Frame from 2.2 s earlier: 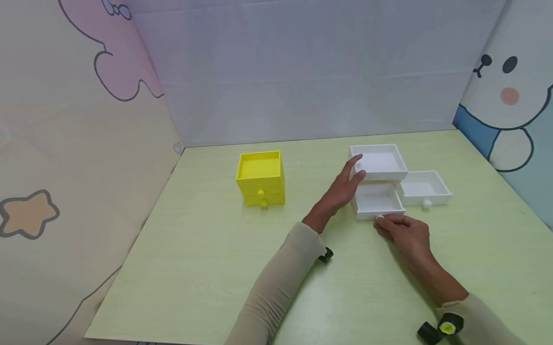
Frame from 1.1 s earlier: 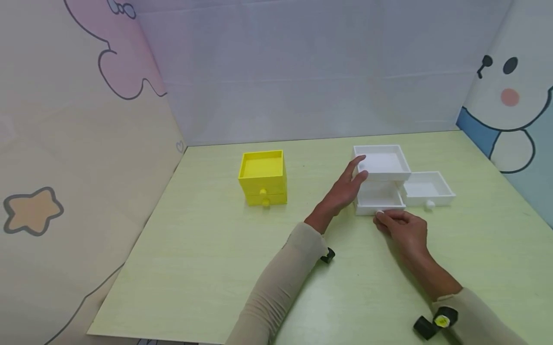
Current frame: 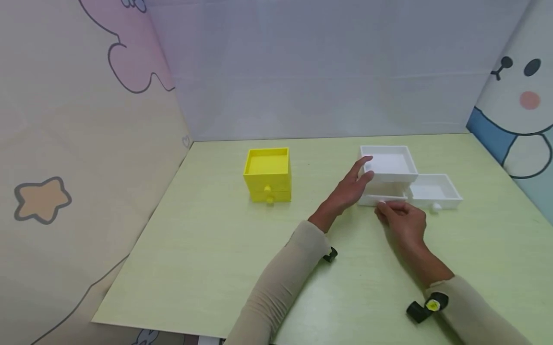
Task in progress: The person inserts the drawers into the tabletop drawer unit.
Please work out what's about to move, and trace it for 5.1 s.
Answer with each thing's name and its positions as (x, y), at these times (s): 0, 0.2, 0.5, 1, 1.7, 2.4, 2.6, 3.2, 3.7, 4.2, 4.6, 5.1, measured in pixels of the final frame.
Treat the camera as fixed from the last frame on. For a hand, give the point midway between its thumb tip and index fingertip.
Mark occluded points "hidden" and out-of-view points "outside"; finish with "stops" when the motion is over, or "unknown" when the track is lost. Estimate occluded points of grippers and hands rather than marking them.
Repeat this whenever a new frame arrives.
white plastic drawer with knob: (435, 190) (435, 190) (435, 190) (435, 190) (435, 190) (435, 190) (435, 190) (434, 189) (433, 191) (438, 192) (444, 191) (465, 189)
right hand: (379, 205) (378, 202) (378, 201) (380, 202) (393, 209) (427, 211) (430, 210) (426, 205) (425, 206) (429, 206) (436, 205) (454, 203)

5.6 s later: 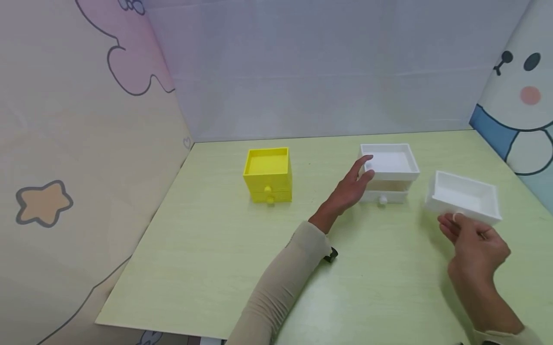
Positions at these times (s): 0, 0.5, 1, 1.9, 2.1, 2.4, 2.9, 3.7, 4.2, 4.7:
white plastic drawer with knob: (463, 197) (439, 207) (414, 208) (398, 205) (397, 204) (396, 203) (394, 200) (393, 197) stops
right hand: (455, 213) (434, 227) (412, 230) (397, 225) (396, 225) unknown

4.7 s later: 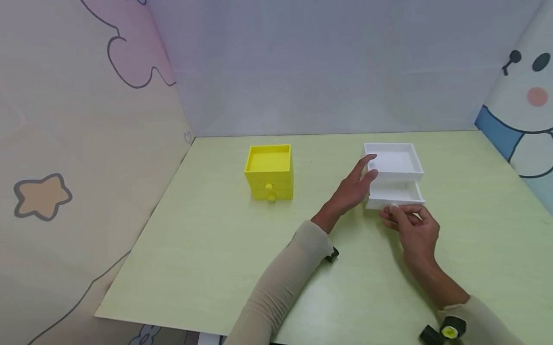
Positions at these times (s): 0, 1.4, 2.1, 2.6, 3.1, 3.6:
white plastic drawer with knob: (394, 194) (394, 188) (393, 186) stops
right hand: (393, 208) (390, 196) (389, 192) (389, 188) stops

